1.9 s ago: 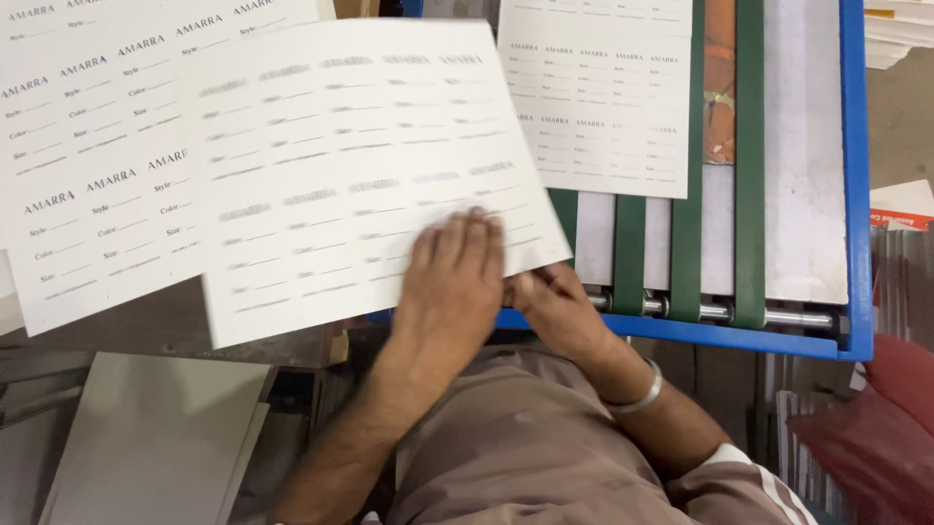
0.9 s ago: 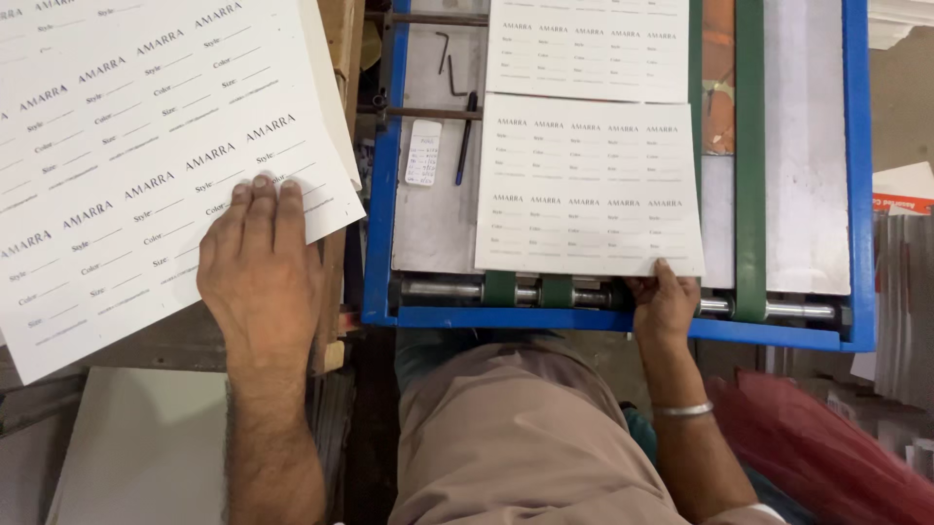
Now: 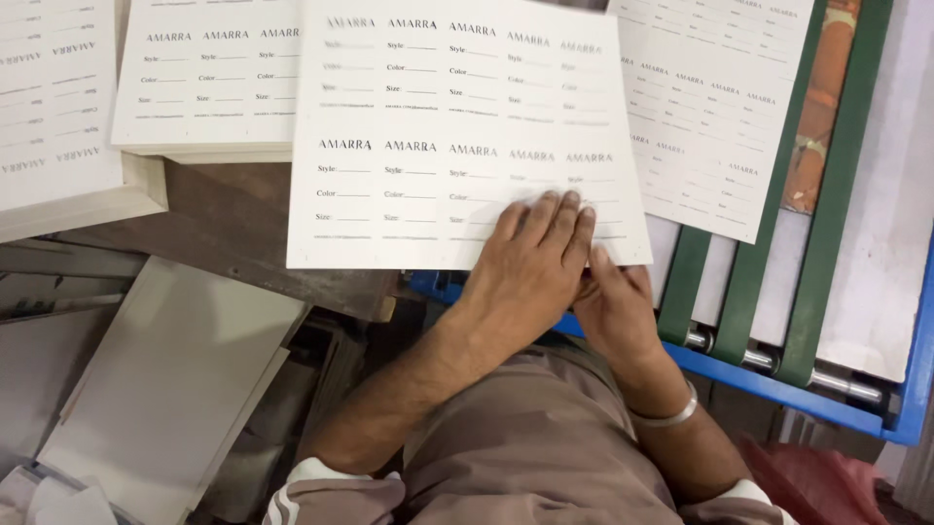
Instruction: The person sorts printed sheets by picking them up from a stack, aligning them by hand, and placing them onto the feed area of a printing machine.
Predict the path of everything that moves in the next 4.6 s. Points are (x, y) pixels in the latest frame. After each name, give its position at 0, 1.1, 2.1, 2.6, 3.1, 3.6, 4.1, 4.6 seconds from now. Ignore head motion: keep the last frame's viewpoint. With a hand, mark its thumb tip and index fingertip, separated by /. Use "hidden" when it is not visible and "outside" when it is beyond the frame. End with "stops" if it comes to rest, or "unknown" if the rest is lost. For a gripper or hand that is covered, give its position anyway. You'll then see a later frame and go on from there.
white printed AMARRA label sheet: (464, 139) (668, 212) (779, 52) (779, 52) (779, 52) (779, 52) hidden hidden
white printed AMARRA label sheet: (226, 58) (320, 79) (327, 89) (496, 102) (664, 204) (675, 165) (684, 122) (789, 14)
white printed AMARRA label sheet: hidden hidden hidden (247, 61) (288, 67) (286, 95) (290, 107) (423, 132)
left hand: (579, 259)/(585, 204) (411, 205)/(406, 159) (385, 206)/(390, 174) (553, 273)/(554, 217) (385, 189)/(391, 158) (376, 200)/(375, 168) (380, 209)/(374, 176) (488, 252)/(499, 196)
right hand: (604, 256)/(591, 218) (704, 306)/(707, 295) (616, 260)/(600, 246) (593, 231)/(570, 208) (729, 296)/(731, 287) (723, 250)/(718, 244) (717, 218)/(705, 216) (579, 268)/(558, 233)

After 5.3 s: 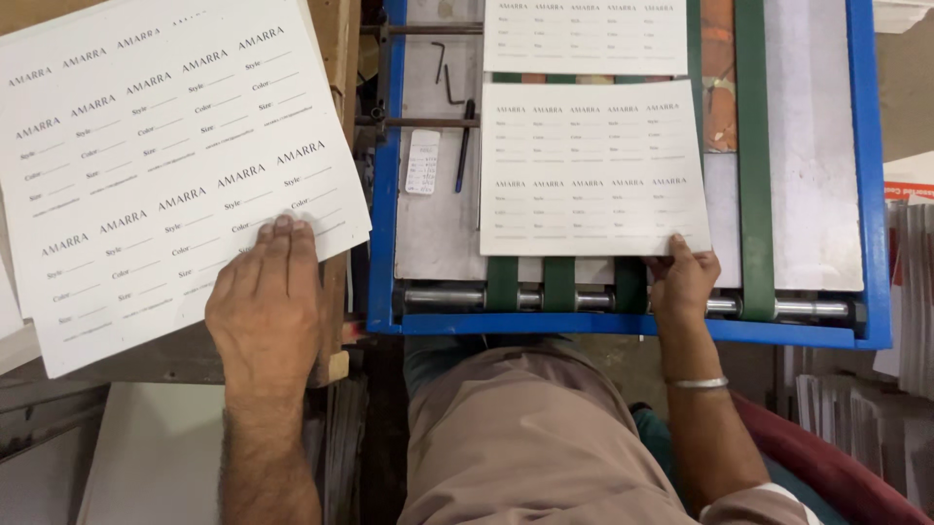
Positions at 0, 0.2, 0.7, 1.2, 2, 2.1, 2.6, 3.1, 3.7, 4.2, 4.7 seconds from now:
white printed AMARRA label sheet: (591, 168) (590, 144) (589, 88) (589, 88) (589, 88) (589, 88) hidden hidden hidden hidden hidden
white printed AMARRA label sheet: (178, 200) (186, 206) (163, 204) (398, 172) (591, 160) (589, 148) (582, 30) (582, 30) (582, 30) (582, 30) hidden
white printed AMARRA label sheet: hidden hidden hidden (143, 220) (183, 212) (183, 212) (183, 199) (515, 159) (589, 184) (588, 138) (583, 104)
white printed AMARRA label sheet: hidden hidden hidden hidden hidden hidden hidden (175, 186) (168, 206) (171, 218) (350, 186)
left hand: (303, 250)/(297, 226) (316, 261)/(308, 240) (264, 252)/(265, 224) (462, 277)/(435, 234) (324, 274)/(303, 236) (317, 263)/(302, 230) (309, 272)/(293, 212) (399, 274)/(356, 222) (308, 244)/(289, 210) (300, 258)/(291, 222) (486, 288)/(474, 228)
right hand: (678, 234)/(678, 230) (674, 207)/(670, 200) (659, 197)/(649, 195) (578, 223)/(566, 212) (666, 222)/(660, 213) (656, 216)/(646, 209) (588, 241)/(571, 224) (637, 208)/(637, 192) (670, 258)/(670, 247) (658, 218)/(649, 213) (519, 264)/(502, 236)

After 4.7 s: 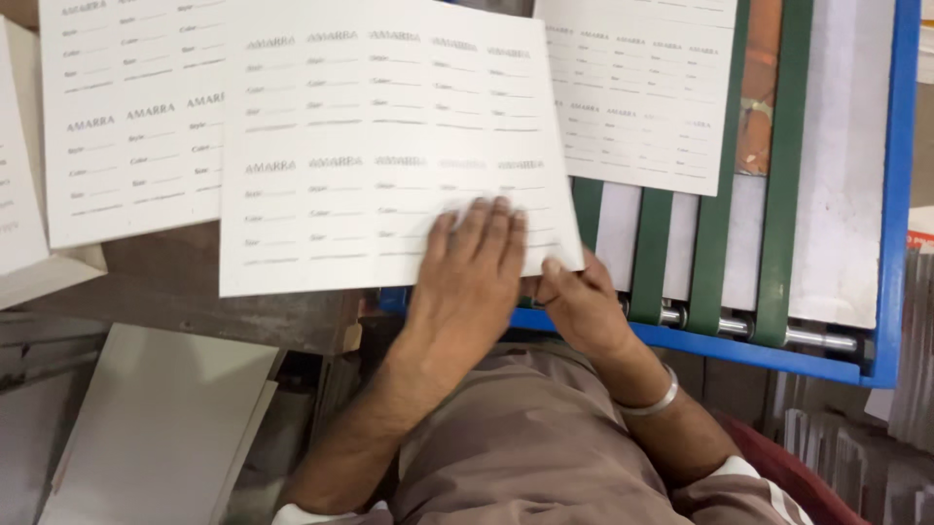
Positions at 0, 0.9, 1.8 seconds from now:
white printed AMARRA label sheet: (394, 153) (618, 189) (630, 110)
white printed AMARRA label sheet: (153, 95) (218, 99) (253, 109)
left hand: (514, 273)/(511, 211) (340, 186)/(339, 173) (328, 201)/(332, 162)
right hand: (548, 254)/(532, 225) (702, 277)/(697, 276) (626, 241)/(609, 229)

